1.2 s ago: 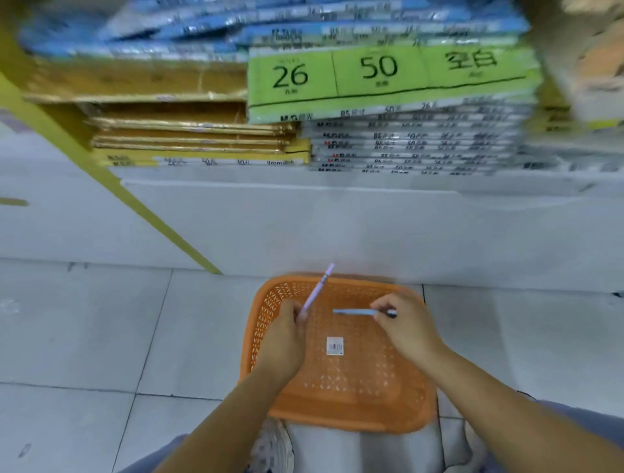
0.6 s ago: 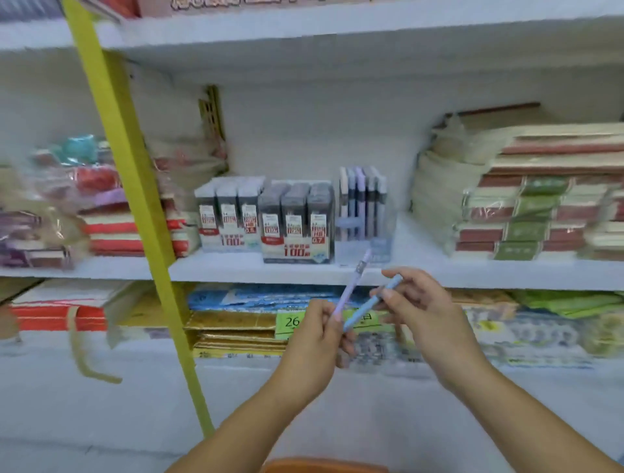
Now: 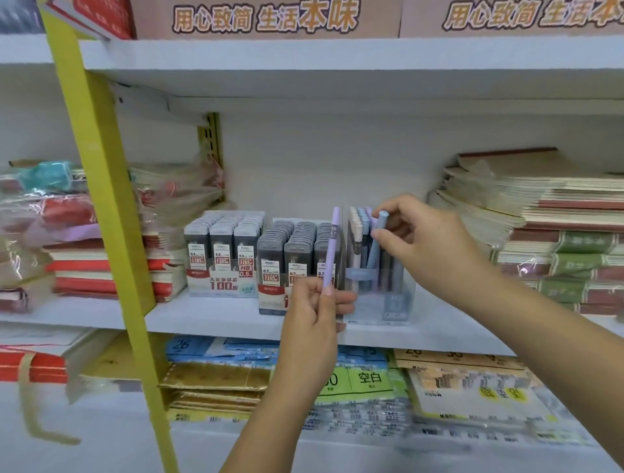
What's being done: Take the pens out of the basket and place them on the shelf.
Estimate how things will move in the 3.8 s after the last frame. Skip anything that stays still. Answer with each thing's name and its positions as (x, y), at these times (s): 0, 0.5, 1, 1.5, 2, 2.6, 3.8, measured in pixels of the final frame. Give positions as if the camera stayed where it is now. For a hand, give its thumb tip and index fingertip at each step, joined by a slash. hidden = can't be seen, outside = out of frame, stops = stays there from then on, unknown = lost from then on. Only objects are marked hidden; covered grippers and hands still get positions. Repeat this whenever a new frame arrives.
purple pen: (331, 252) (330, 252) (366, 243) (379, 249) (381, 257) hidden hidden
light blue pen: (375, 248) (367, 254) (366, 256) (365, 257) (365, 257) (365, 257) hidden
left hand: (326, 282)/(334, 289) (324, 285)/(333, 290) (351, 278)/(358, 282) (353, 295)/(351, 260) (350, 297)/(350, 261) (318, 297)/(312, 229) (279, 246)/(283, 222)
right hand: (372, 230)/(372, 217) (366, 229)/(375, 214) (371, 225)/(374, 192) (381, 235)/(381, 213) (376, 247)/(379, 217) (343, 288)/(361, 206) (334, 229)/(348, 208)

